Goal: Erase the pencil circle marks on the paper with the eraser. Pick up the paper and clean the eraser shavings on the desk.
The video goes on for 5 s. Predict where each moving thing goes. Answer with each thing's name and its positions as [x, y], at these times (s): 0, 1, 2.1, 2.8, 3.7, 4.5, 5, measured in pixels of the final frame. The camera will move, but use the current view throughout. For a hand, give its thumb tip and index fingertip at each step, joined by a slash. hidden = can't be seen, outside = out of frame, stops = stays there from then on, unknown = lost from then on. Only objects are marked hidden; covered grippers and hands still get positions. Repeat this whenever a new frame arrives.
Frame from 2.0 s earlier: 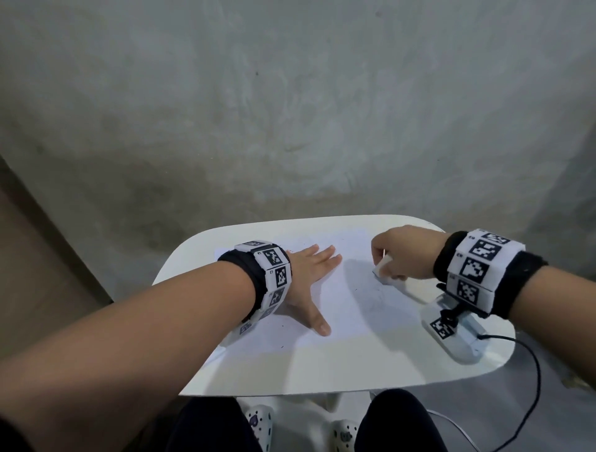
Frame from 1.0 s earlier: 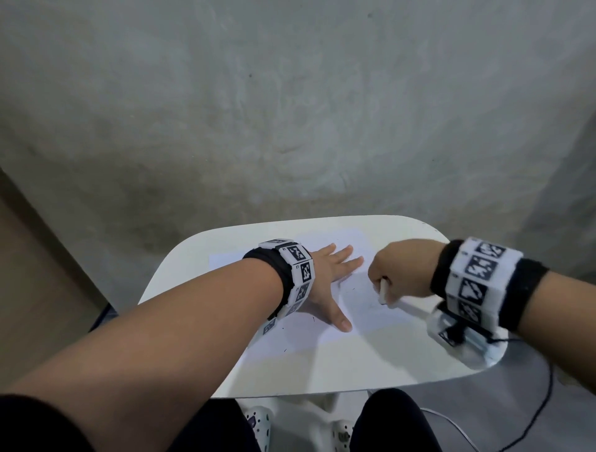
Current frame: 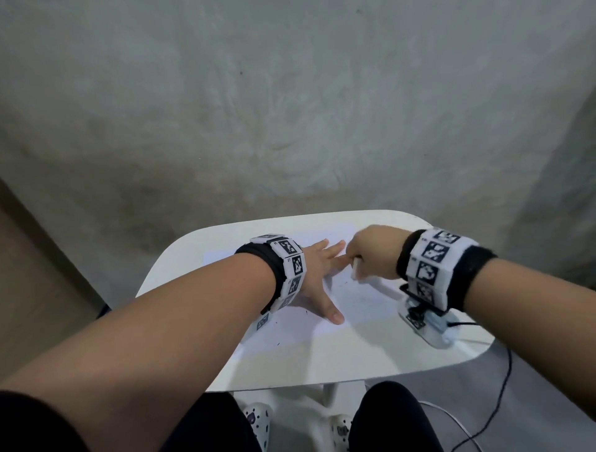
white sheet of paper: [304, 286] [304, 286] [304, 286] [304, 286] [285, 296] [287, 234] [278, 214]
white eraser: [357, 268] [358, 300] [337, 270] [374, 226] hidden hidden hidden
dark eraser shavings: hidden hidden hidden hidden [289, 317] [278, 297] [259, 308]
left hand: [339, 323]/[354, 251] [340, 322]/[355, 252] [307, 325]/[332, 253] [305, 329]/[329, 254] [215, 278]/[209, 253] [191, 198]/[180, 199] [179, 201]/[182, 180]
right hand: [355, 275]/[354, 274] [360, 309]/[364, 310] [341, 273]/[337, 278] [376, 226]/[366, 231] [343, 265]/[349, 242] [366, 221]/[357, 210] [359, 216]/[350, 204]

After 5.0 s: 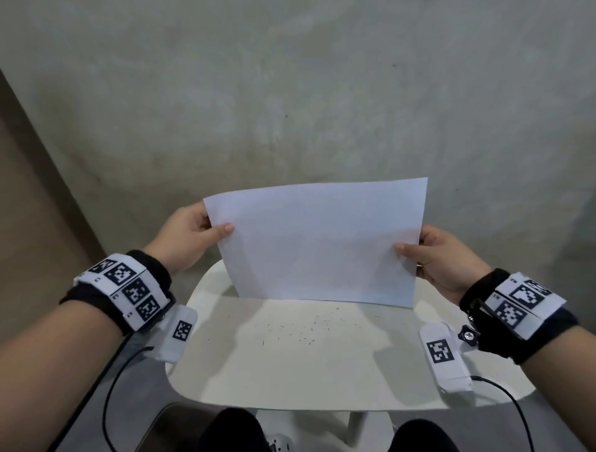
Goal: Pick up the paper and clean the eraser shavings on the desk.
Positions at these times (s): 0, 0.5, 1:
white sheet of paper: [321, 242] [321, 248] [308, 229]
left hand: [232, 227]/[236, 208] [239, 247]/[246, 247] [233, 249]/[237, 239]

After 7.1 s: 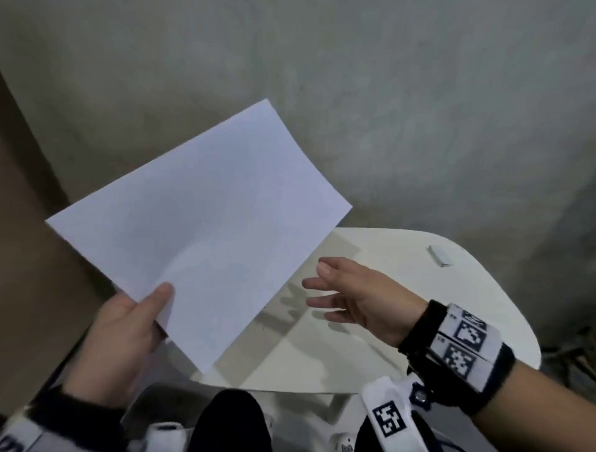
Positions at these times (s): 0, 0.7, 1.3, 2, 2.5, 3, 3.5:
white sheet of paper: [207, 228] [387, 286] [412, 312] [398, 303] stops
dark eraser shavings: hidden [258, 305] [258, 305] [249, 303] [247, 318] stops
left hand: [180, 289]/[202, 291] [259, 353]/[261, 316] [179, 368]/[186, 351] [170, 312]/[184, 299] [241, 369]/[227, 305] outside/[374, 361] [355, 448]/[354, 350]
right hand: [309, 266]/[310, 266] [447, 271]/[437, 262] [449, 284]/[442, 253] [246, 316]/[263, 271] [306, 306]/[309, 302] [392, 327]/[386, 287] [383, 330]/[375, 280]

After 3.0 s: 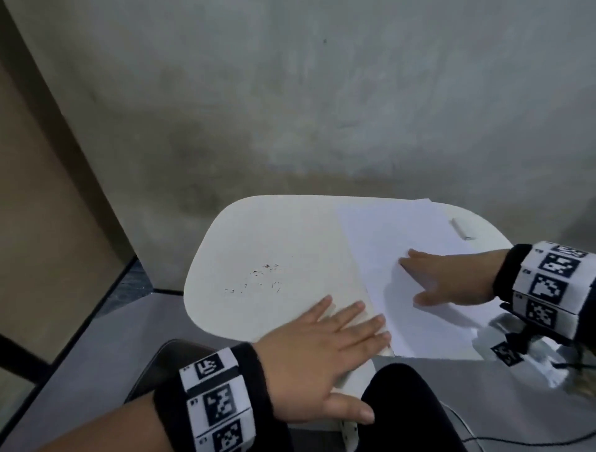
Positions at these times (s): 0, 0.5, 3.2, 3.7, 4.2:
white sheet of paper: [419, 272] [419, 267] [316, 241] stops
left hand: [376, 410]/[388, 326] [366, 403]/[369, 314] unknown
right hand: [408, 295]/[404, 257] [398, 299]/[393, 250] unknown

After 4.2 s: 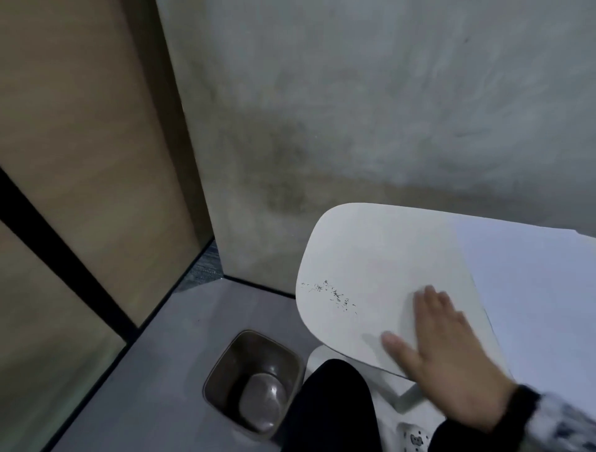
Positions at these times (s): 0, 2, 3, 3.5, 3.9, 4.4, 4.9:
white sheet of paper: [545, 303] [545, 303] [545, 303] [545, 303] [518, 299] [502, 297] [479, 290]

